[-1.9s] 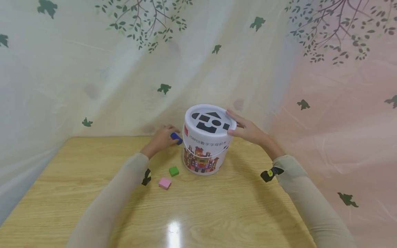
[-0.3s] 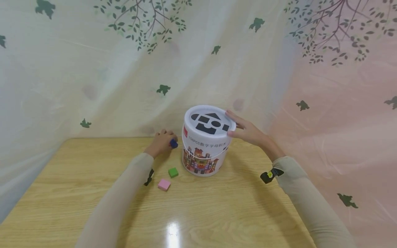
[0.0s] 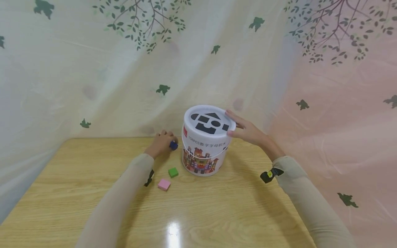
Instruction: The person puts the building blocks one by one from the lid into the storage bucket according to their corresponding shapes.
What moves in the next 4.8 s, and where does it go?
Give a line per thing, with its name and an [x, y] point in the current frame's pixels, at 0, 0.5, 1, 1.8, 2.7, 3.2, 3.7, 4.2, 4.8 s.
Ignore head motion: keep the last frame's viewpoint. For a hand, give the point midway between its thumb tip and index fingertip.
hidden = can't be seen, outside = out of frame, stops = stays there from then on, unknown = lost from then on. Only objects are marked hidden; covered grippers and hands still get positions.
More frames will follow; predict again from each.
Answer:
blue cylinder block: [173, 145] [172, 145] [171, 143] [171, 138] [171, 120] [182, 109] [197, 108] [210, 113] [216, 117]
left hand: [176, 145] [175, 145] [173, 143] [172, 138] [172, 117] [183, 108] [199, 107] [212, 111] [218, 116]

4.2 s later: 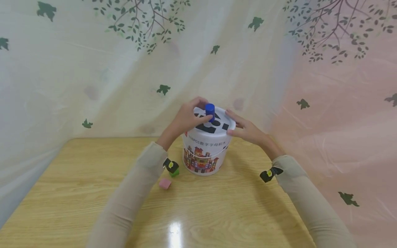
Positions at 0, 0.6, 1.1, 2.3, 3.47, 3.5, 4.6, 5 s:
blue cylinder block: [210, 112] [216, 116] [217, 117] hidden hidden hidden hidden hidden
left hand: [211, 111] [218, 115] [219, 116] [207, 115] [177, 148] [177, 149] [173, 171] [172, 171]

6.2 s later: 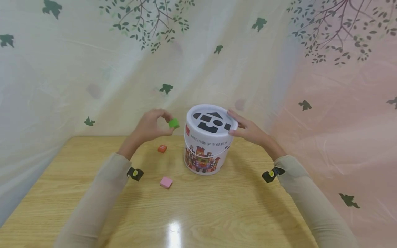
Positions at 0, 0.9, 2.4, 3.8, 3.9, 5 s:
green square block: [174, 124] [201, 115] [205, 115] hidden hidden hidden
left hand: [174, 126] [201, 115] [205, 116] [190, 115] [185, 119] [172, 174]

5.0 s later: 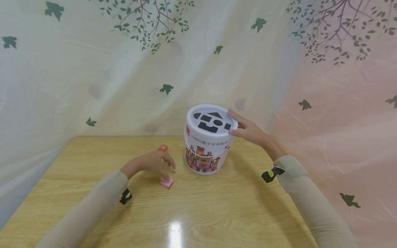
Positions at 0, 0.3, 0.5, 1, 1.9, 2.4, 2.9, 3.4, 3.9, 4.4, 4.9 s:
pink block: [167, 183] [167, 183] [168, 183] [170, 182] [171, 182] [172, 175] [172, 160] [174, 136] [181, 117] [192, 107] [198, 109]
left hand: [172, 174] [171, 178] [171, 180] [172, 182] [172, 182] [173, 175] [173, 160] [176, 138] [184, 118] [194, 107] [199, 109]

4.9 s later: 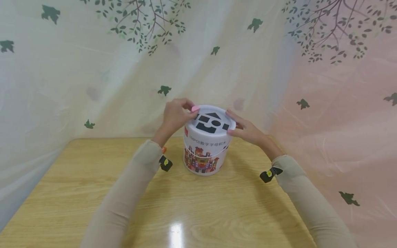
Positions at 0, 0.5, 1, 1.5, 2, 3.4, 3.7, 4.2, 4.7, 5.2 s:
left hand: [197, 110] [197, 111] [198, 111] [198, 111] [198, 111] [164, 141] [164, 145] [162, 149] [162, 151] [160, 155]

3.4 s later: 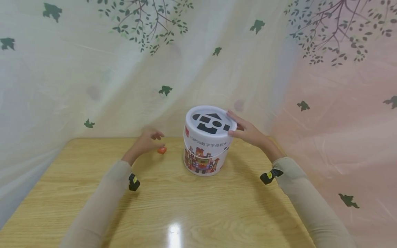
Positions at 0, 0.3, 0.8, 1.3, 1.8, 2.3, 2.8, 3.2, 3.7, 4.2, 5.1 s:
orange block: [162, 150] [162, 150] [163, 150] [162, 150] [162, 152] [162, 152] [161, 151] [163, 140] [167, 124] [185, 110] [221, 118]
left hand: [164, 141] [165, 145] [162, 149] [162, 151] [161, 155] [161, 153] [161, 150] [163, 141] [166, 124] [184, 111] [222, 117]

